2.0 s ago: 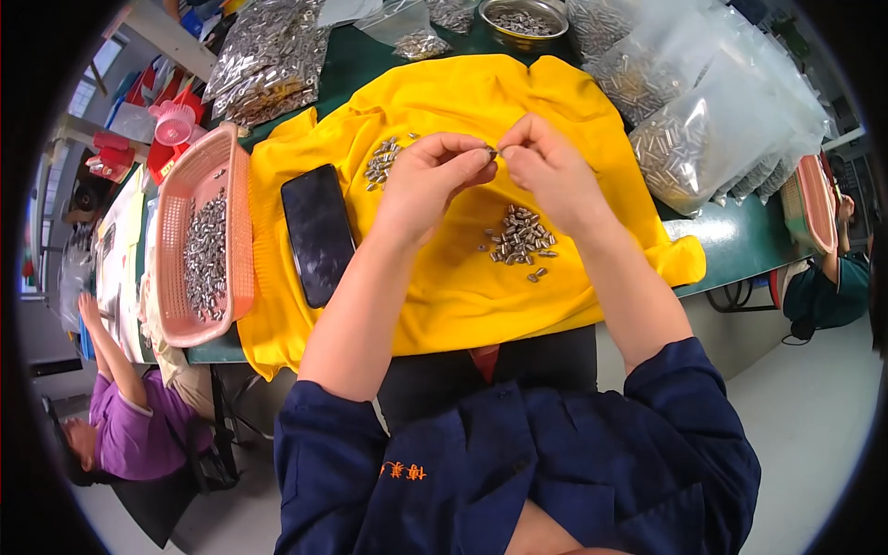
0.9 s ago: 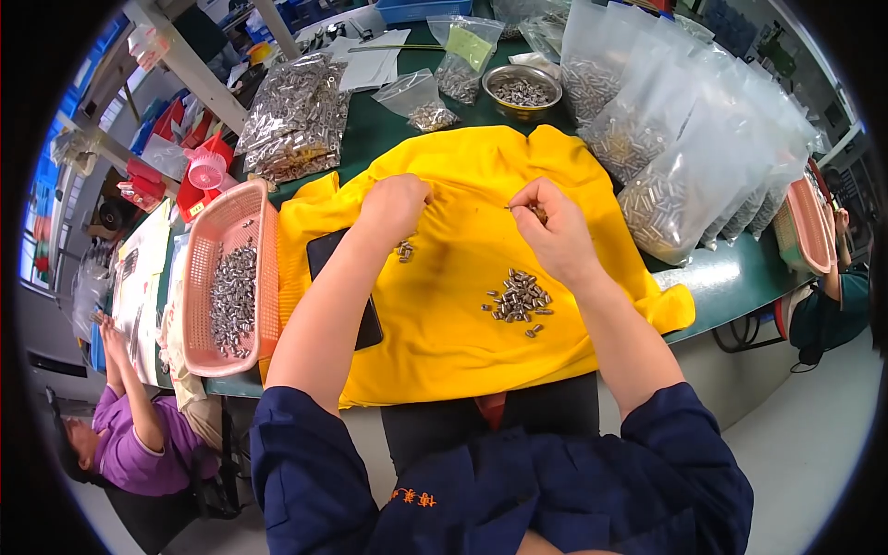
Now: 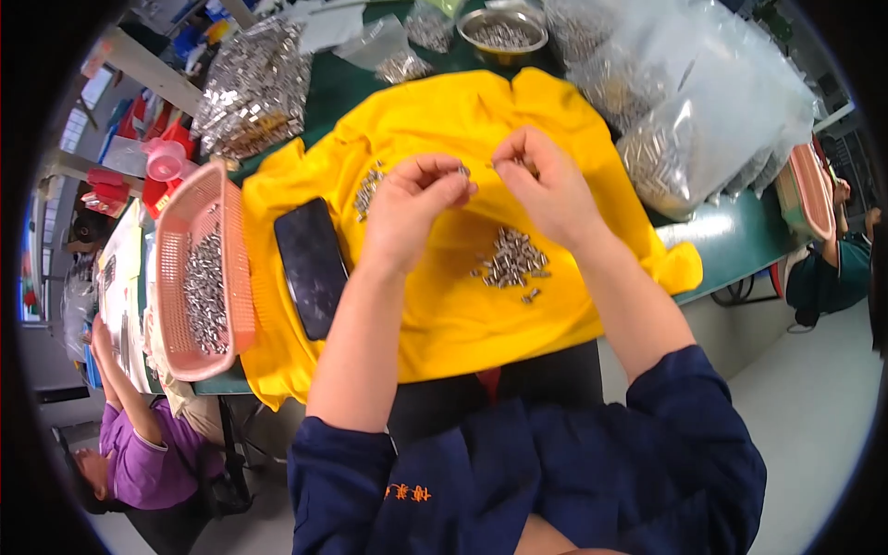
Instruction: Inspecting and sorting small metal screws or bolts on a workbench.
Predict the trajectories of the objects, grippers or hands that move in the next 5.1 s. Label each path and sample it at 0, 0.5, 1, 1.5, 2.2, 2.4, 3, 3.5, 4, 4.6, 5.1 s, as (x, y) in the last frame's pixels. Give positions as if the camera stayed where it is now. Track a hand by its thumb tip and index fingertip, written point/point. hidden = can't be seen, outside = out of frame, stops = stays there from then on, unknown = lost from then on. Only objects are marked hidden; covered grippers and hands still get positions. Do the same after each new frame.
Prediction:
bunch of small brass pins: (523, 164) (519, 180) (506, 193) (546, 158) (519, 182) (516, 186) (531, 173) (517, 187) (506, 194) (530, 168) (526, 173)
small silver metal cap: (463, 171) (478, 187) (476, 195) hidden hidden hidden hidden hidden hidden hidden hidden
left hand: (457, 179)/(455, 165) (465, 193)/(470, 177) (468, 198)/(470, 187) (455, 195)/(453, 185) (463, 186)/(470, 174) (469, 188)/(474, 177) (455, 185)/(457, 173) (470, 193)/(472, 181) (462, 192)/(464, 185) (376, 160)/(374, 154) (407, 150)/(409, 146)
right hand: (501, 164)/(502, 163) (496, 183)/(495, 180) (492, 194)/(492, 187) (519, 157)/(518, 156) (494, 186)/(497, 181) (494, 189)/(497, 184) (509, 174)/(509, 169) (498, 188)/(501, 183) (491, 193)/(493, 185) (512, 166)/(513, 161) (508, 173)/(508, 168)

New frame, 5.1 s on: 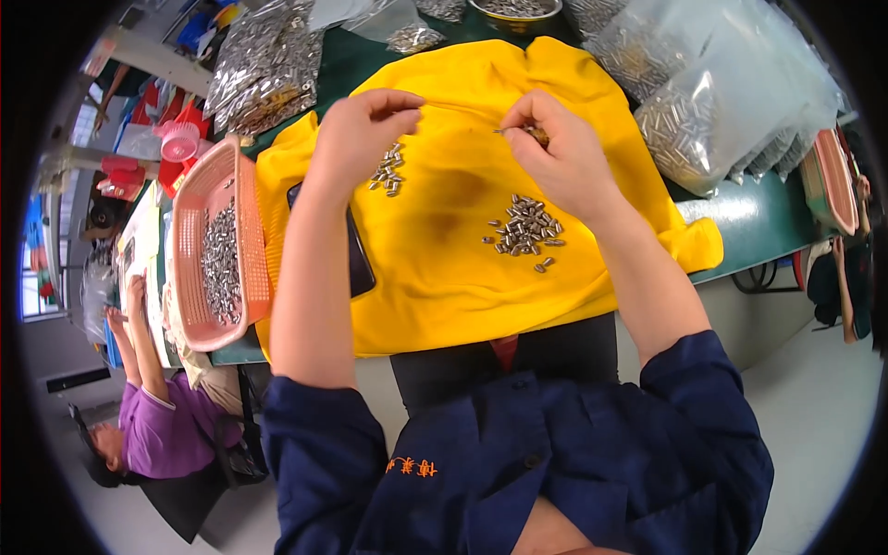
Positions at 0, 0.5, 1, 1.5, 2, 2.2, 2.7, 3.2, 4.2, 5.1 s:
bunch of small brass pins: (536, 135) (524, 147) (510, 157) (525, 141) (524, 148) (519, 150) (532, 131) (537, 127) (524, 136) (511, 159)
left hand: (413, 114)/(416, 110) (464, 156)/(472, 141) (473, 164)/(476, 155) (463, 160)/(468, 148) (464, 153)/(470, 138) (464, 157)/(472, 140) (459, 149)/(462, 139) (386, 138)/(386, 127) (382, 138)/(381, 130) (475, 168)/(478, 155)
right hand: (516, 135)/(516, 129) (499, 153)/(499, 147) (496, 160)/(499, 153) (504, 142)/(506, 137) (498, 150)/(500, 147) (501, 154)/(500, 149) (512, 128)/(514, 126) (517, 124)/(519, 117) (504, 135)/(506, 129) (500, 161)/(503, 149)

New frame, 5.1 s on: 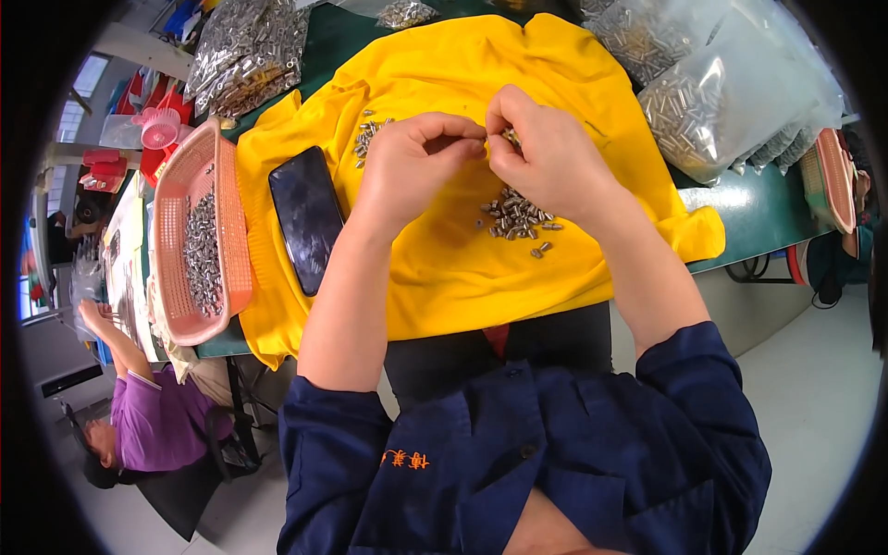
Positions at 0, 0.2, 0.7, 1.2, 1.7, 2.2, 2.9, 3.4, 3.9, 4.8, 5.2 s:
bunch of small brass pins: (511, 137) (508, 134) (526, 117) (518, 129) (555, 98) (545, 107) (537, 106) (523, 124) (512, 130) (528, 118) (517, 125)
left hand: (472, 146)/(475, 133) (464, 144)/(467, 131) (450, 133)/(454, 117) (460, 136)/(463, 124) (483, 180)/(485, 169) (368, 113)/(370, 109) (467, 124)/(471, 112) (473, 133)/(474, 119) (469, 134)/(470, 125) (468, 124)/(471, 110) (467, 122)/(470, 116)
right hand: (499, 139)/(502, 127) (496, 131)/(499, 122) (501, 118)/(501, 115) (496, 134)/(496, 126) (524, 102)/(522, 101) (519, 108)/(521, 105) (510, 108)/(509, 104) (501, 127)/(501, 121) stops

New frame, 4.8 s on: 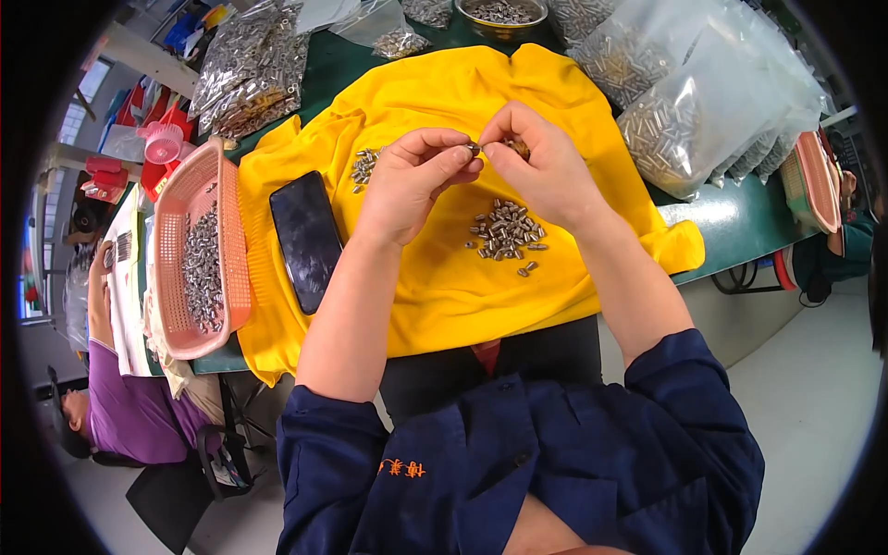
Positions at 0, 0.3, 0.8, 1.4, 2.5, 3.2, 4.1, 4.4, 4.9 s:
bunch of small brass pins: (515, 146) (505, 152) (535, 124) (511, 151) (501, 149) (491, 162) (519, 136) (514, 139) (510, 147)
left hand: (459, 151)/(462, 138) (458, 149)/(461, 144) (390, 162)/(392, 151) (447, 165)/(449, 155) (438, 162)/(444, 148) (447, 165)/(449, 157) (378, 146)/(383, 140) (373, 149)/(376, 146) (445, 155)/(451, 143)
right hand: (491, 148)/(491, 144) (488, 151)/(489, 147) (510, 125)/(510, 123) (488, 154)/(485, 152) (480, 157)/(480, 154) (470, 163)/(475, 158) (496, 135)/(495, 131) (492, 139)/(492, 135) (486, 150)/(486, 149)

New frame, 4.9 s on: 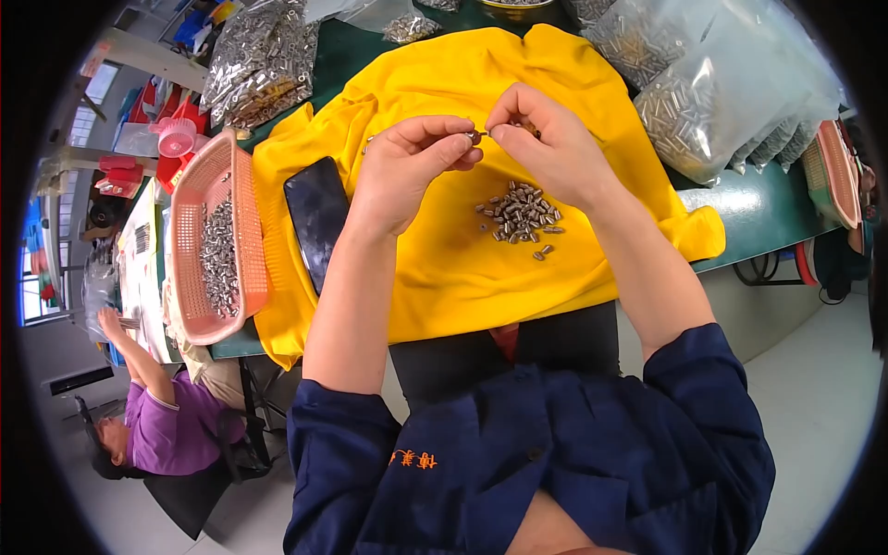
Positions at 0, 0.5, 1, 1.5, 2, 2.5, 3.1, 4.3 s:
bunch of small brass pins: (524, 128) (509, 145) (522, 126) (516, 134) (503, 144) (540, 111) (526, 127) (541, 118)
left hand: (458, 137)/(464, 125) (465, 144)/(468, 130) (459, 149)/(467, 138) (454, 145)/(459, 130) (460, 148)/(464, 137) (400, 136)/(398, 133) (444, 135)/(447, 126) (445, 146)/(443, 136)
right hand: (500, 131)/(500, 130) (490, 145)/(493, 141) (499, 125)/(499, 123) (491, 138)/(491, 136) (488, 143)/(489, 138) (510, 108)/(510, 106) (498, 131)/(498, 129) (511, 124)/(513, 118)

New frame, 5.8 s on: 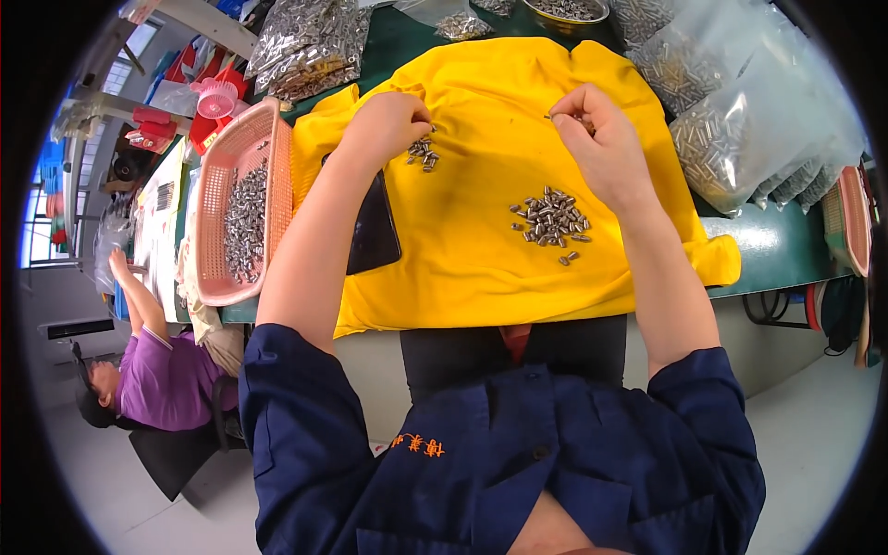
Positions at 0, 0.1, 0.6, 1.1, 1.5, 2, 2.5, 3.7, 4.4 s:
bunch of small brass pins: (584, 122) (582, 123) (573, 134) (567, 141) (554, 145) (558, 145) (562, 143) (542, 250) (528, 260)
small silver metal cap: hidden hidden (511, 122) (525, 137) (520, 141) (526, 141) (527, 140) hidden (488, 252)
left hand: (425, 122)/(424, 115) (427, 126)/(426, 119) (489, 114)/(498, 108) (510, 134)/(519, 127) (511, 143)/(517, 130) stops
right hand: (559, 117)/(559, 116) (558, 120)/(558, 118) (546, 133)/(546, 131) (545, 140)/(545, 137) (539, 144)/(542, 139) (541, 143)/(544, 138) (544, 142)/(549, 139) (518, 251)/(516, 244) (507, 264)/(509, 251)

